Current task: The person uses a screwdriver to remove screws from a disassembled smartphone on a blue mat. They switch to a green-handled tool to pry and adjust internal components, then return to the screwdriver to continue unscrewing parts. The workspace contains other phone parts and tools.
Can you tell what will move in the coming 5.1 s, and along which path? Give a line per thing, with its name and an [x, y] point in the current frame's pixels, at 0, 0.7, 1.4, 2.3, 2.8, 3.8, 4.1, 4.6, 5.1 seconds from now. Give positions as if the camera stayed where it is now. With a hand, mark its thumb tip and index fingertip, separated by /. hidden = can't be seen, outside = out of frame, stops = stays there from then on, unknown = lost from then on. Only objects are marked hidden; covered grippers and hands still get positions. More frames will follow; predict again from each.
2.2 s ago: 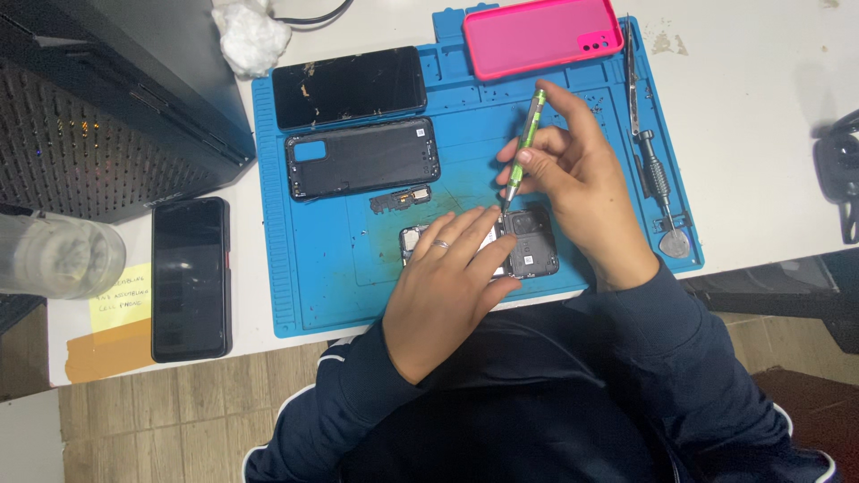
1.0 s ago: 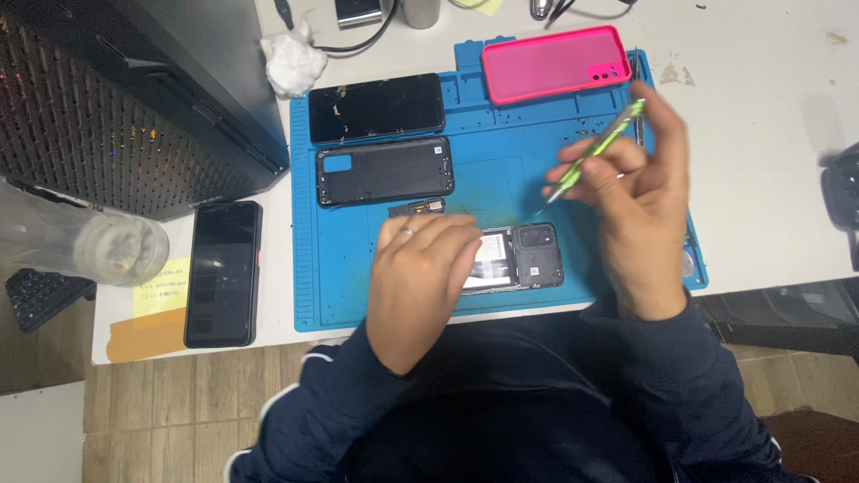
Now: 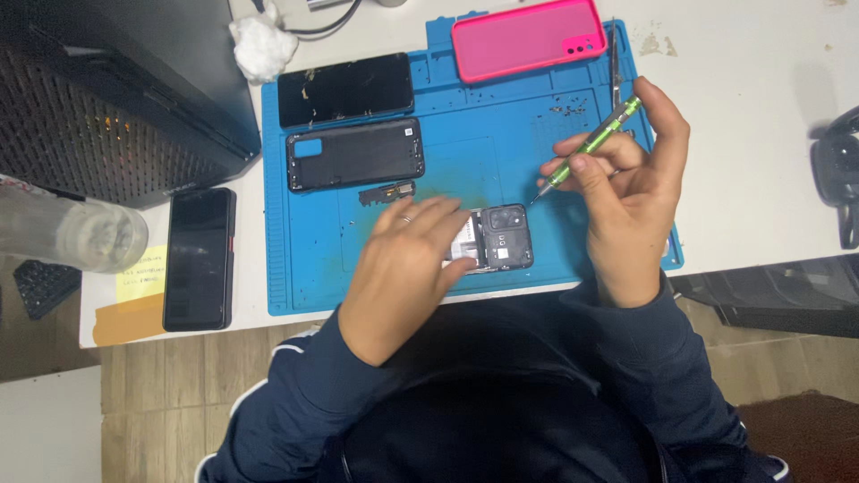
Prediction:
green precision screwdriver: [589, 146] [527, 230] [517, 239] [520, 237] [526, 231] [500, 244] [496, 246] [526, 233] [517, 238]
left hand: [469, 265]/[468, 215] [484, 275]/[490, 236] [480, 276]/[488, 238] [481, 277]/[488, 239] [481, 277]/[488, 237] [481, 278]/[485, 243] [482, 275]/[486, 243] [483, 275]/[489, 235] [482, 275]/[485, 236]
right hand: [574, 153]/[639, 89] [512, 247]/[559, 195] [506, 257]/[545, 208] [505, 256]/[551, 205] [503, 248]/[560, 198] [503, 261]/[519, 222] [494, 262]/[516, 225] [518, 242]/[561, 204] [509, 246]/[549, 210]

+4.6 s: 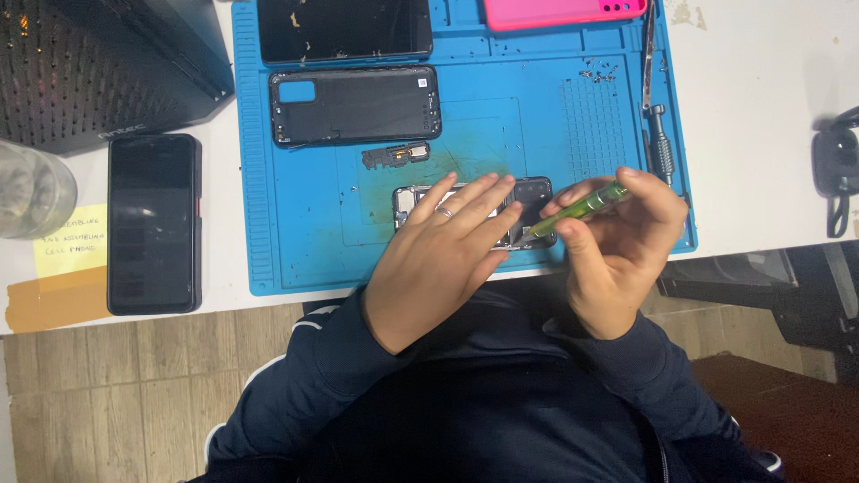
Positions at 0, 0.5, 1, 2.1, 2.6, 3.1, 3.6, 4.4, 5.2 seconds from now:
green precision screwdriver: [577, 211] [567, 216] [567, 204] [559, 208] [553, 206] [556, 206] [552, 221] [546, 220] [557, 219]
right hand: [564, 220]/[626, 180] [553, 223]/[613, 187] [558, 211]/[608, 166] [551, 220]/[593, 173] [539, 218]/[584, 170] [547, 218]/[591, 170] [550, 232]/[592, 195] [550, 232]/[577, 192] [559, 229]/[598, 194]

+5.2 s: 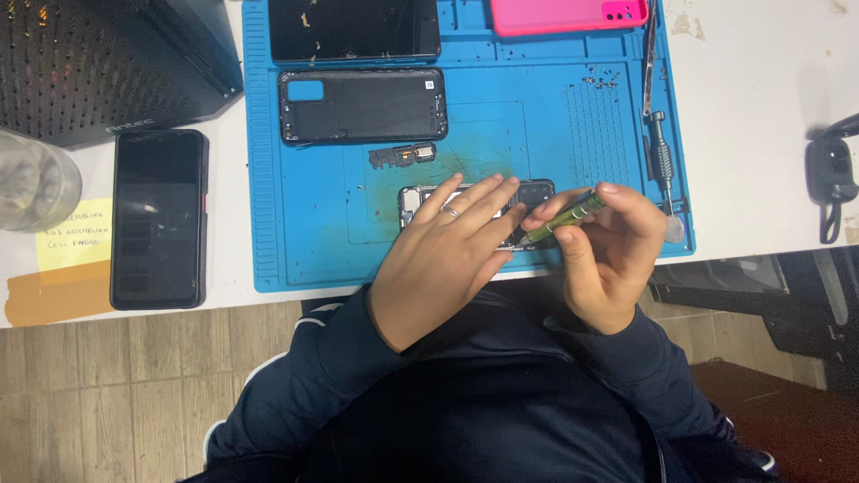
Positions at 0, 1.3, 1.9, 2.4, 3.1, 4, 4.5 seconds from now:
green precision screwdriver: [562, 219] [580, 209] [562, 222] [558, 221] [596, 213] [585, 217] [586, 217]
right hand: [564, 228]/[603, 194] [566, 218]/[626, 183] [551, 232]/[602, 201] [537, 236]/[597, 202] [589, 218]/[653, 185] [574, 227]/[630, 196] [575, 223]/[629, 193]

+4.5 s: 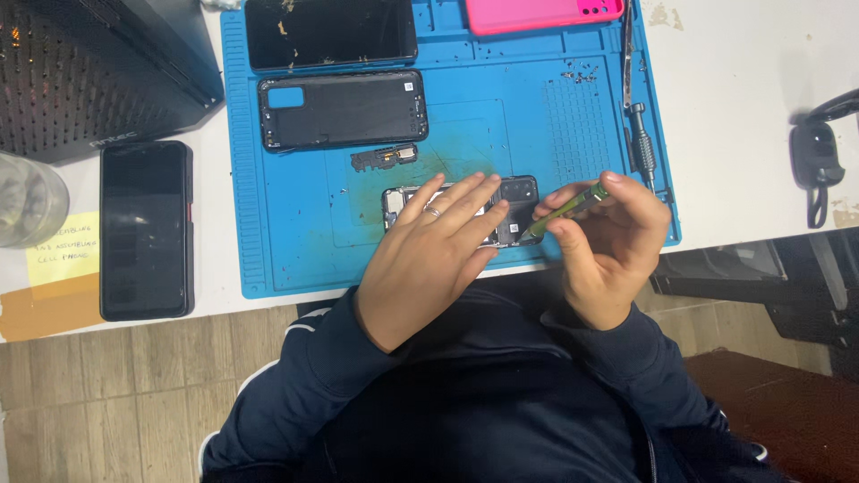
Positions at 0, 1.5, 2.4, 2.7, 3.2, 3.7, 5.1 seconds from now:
green precision screwdriver: [565, 211] [545, 223] [552, 221] [556, 217] [566, 206] [567, 265] [517, 288]
right hand: [556, 217]/[605, 186] [542, 239]/[571, 203] [563, 227]/[582, 197] [549, 225]/[589, 194] [568, 208]/[607, 175] [565, 275]/[588, 270] [516, 334]/[506, 332]

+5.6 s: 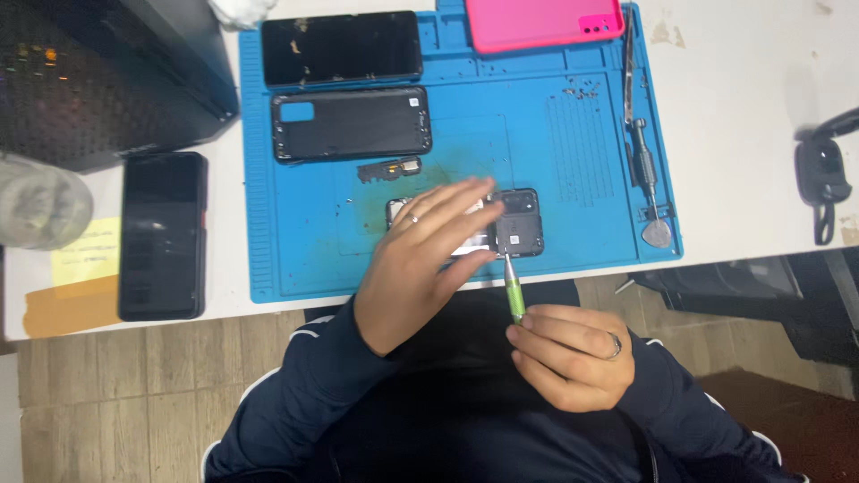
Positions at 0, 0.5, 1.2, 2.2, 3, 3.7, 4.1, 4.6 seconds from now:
green precision screwdriver: [515, 301] [534, 293] [651, 199] [620, 186] [558, 215] [548, 222] stops
left hand: [496, 253]/[501, 208] [485, 226]/[482, 216] [489, 158]/[499, 154] [505, 261]/[526, 194] [492, 256]/[509, 223] stops
right hand: [515, 342]/[518, 356] [539, 349]/[547, 347] [647, 195]/[675, 198] [632, 177]/[681, 137] [548, 223]/[593, 174] [539, 234]/[586, 188] [539, 233]/[584, 184] [537, 234]/[594, 187]

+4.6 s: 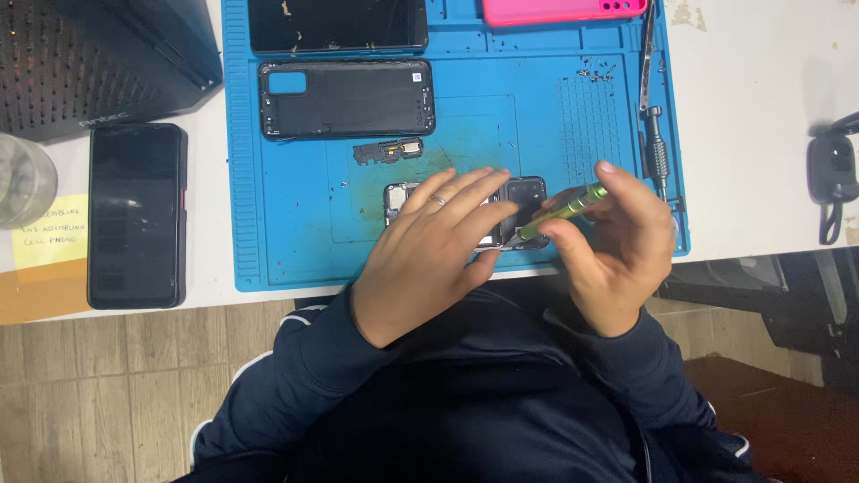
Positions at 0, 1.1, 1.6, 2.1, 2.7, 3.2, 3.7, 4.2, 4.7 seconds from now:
green precision screwdriver: [561, 213] [555, 213] [549, 216] [553, 220] [550, 210] [547, 214] [535, 213] [692, 166] [712, 142]
right hand: [544, 226]/[609, 177] [550, 218]/[599, 170] [557, 223]/[583, 175] [562, 231]/[589, 185] [539, 218]/[575, 163] [531, 220]/[567, 171] [524, 222]/[541, 172] [687, 159]/[790, 109] [695, 145]/[746, 162]

